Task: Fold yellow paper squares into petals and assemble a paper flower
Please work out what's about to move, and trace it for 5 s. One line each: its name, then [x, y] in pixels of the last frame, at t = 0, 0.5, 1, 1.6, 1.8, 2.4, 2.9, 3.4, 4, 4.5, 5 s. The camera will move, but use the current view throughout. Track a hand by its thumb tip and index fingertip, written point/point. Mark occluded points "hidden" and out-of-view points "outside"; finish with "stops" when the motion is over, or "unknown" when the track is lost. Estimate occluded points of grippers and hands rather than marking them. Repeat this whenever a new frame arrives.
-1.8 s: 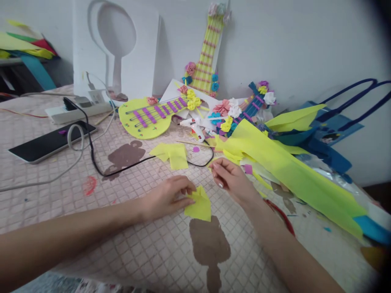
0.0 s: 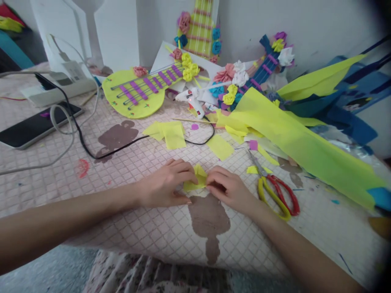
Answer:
left hand: [192, 198]/[195, 187] [190, 180]/[189, 182] [188, 183]/[189, 187] [190, 188]/[191, 192] [190, 185]/[191, 188] [191, 180]/[192, 184] [191, 181]/[190, 184] [191, 182]/[192, 186] [193, 180]/[192, 182] stops

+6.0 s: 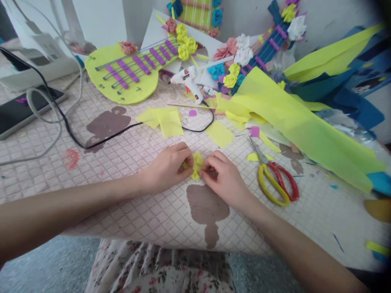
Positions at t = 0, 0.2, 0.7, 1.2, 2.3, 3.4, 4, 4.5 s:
small folded yellow paper square: [195, 165] [195, 165] [196, 165] [195, 168] [195, 166] [195, 166] [196, 169] [194, 176]
left hand: [188, 168]/[189, 168] [188, 168]/[190, 169] [191, 170]/[194, 172] [190, 180]/[194, 171] [189, 168]/[193, 163] [185, 156]/[186, 152] [192, 156]/[192, 156] [194, 160]/[195, 162]
right hand: [204, 172]/[205, 174] [204, 172]/[202, 172] [202, 172]/[201, 173] [199, 180]/[200, 173] [197, 176]/[200, 174] [197, 178]/[202, 169] [203, 163]/[204, 160] [202, 166]/[203, 165]

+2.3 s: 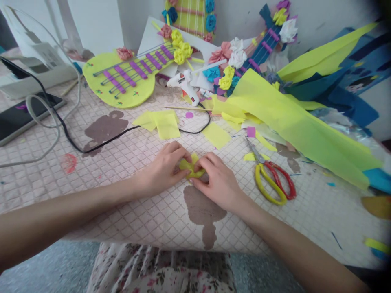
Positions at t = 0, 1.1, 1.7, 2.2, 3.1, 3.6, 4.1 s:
small folded yellow paper square: [192, 167] [192, 167] [193, 170] [191, 177] [196, 158] [193, 160] [190, 164]
left hand: [186, 169]/[190, 165] [181, 158]/[182, 154] [188, 157]/[189, 157] [191, 161]/[191, 163] [190, 165]/[190, 148] [187, 163]/[189, 150] [188, 175]/[187, 164]
right hand: [194, 178]/[197, 175] [194, 180]/[199, 170] [200, 164]/[201, 161] [199, 167]/[200, 166] [205, 156]/[209, 151] [209, 164]/[209, 153] [200, 171]/[197, 174]

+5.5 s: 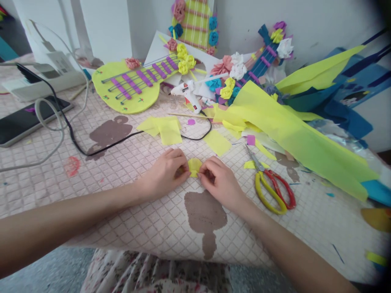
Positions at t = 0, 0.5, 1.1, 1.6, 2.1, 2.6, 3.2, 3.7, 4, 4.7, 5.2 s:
small folded yellow paper square: [194, 167] [194, 166] [193, 167] [191, 166] [194, 168] [194, 170] [195, 156] [195, 168] [197, 164] [197, 165] [194, 163]
left hand: [186, 171]/[185, 174] [186, 171]/[185, 174] [185, 170]/[188, 170] [191, 171]/[189, 169] [188, 162]/[187, 158] [188, 166]/[187, 166] [191, 154]/[186, 154] [196, 161]/[190, 162] [195, 159]/[191, 159] [191, 162]/[186, 158] [188, 158]/[183, 156]
right hand: [202, 175]/[203, 178] [201, 174]/[203, 178] [202, 175]/[202, 174] [200, 172]/[199, 172] [210, 165]/[209, 165] [204, 167]/[204, 166] [206, 158]/[210, 148] [204, 160]/[202, 154] [201, 165]/[204, 164] [207, 162]/[207, 156] [206, 169]/[201, 170]

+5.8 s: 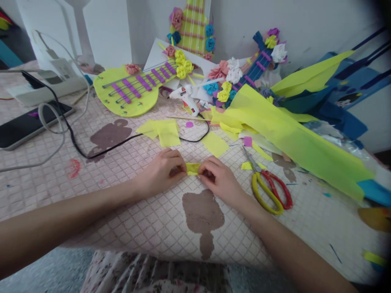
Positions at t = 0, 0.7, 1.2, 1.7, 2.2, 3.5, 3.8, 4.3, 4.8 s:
left hand: [184, 171]/[185, 174] [186, 172]/[184, 173] [186, 171]/[183, 173] [185, 172]/[182, 173] [185, 171]/[182, 173] [185, 170]/[188, 162] [185, 170]/[189, 169] [190, 175]/[188, 168] [185, 168]/[185, 170]
right hand: [201, 176]/[201, 177] [200, 174]/[201, 177] [200, 173]/[201, 176] [200, 174]/[201, 177] [199, 173]/[201, 176] [200, 173]/[198, 158] [199, 176]/[194, 168] [200, 172]/[195, 174] [201, 171]/[198, 173]

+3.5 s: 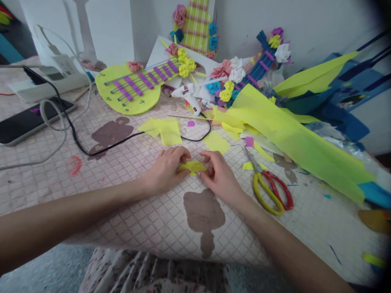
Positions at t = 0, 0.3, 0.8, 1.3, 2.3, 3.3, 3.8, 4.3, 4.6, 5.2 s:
left hand: [187, 169]/[190, 161] [187, 169]/[190, 168] [191, 174]/[190, 167] [187, 167]/[186, 169] [184, 163]/[182, 164] [192, 166]/[189, 168] [191, 165]/[190, 166] [190, 165]/[189, 166] [192, 165]/[189, 168] [190, 163]/[186, 165]
right hand: [202, 173]/[200, 158] [200, 175]/[196, 167] [201, 171]/[196, 173] [203, 170]/[200, 172] [201, 164]/[203, 168] [201, 168]/[200, 169] [196, 168]/[198, 171] [196, 167]/[198, 170] [196, 166]/[197, 170] [196, 169]/[197, 166]

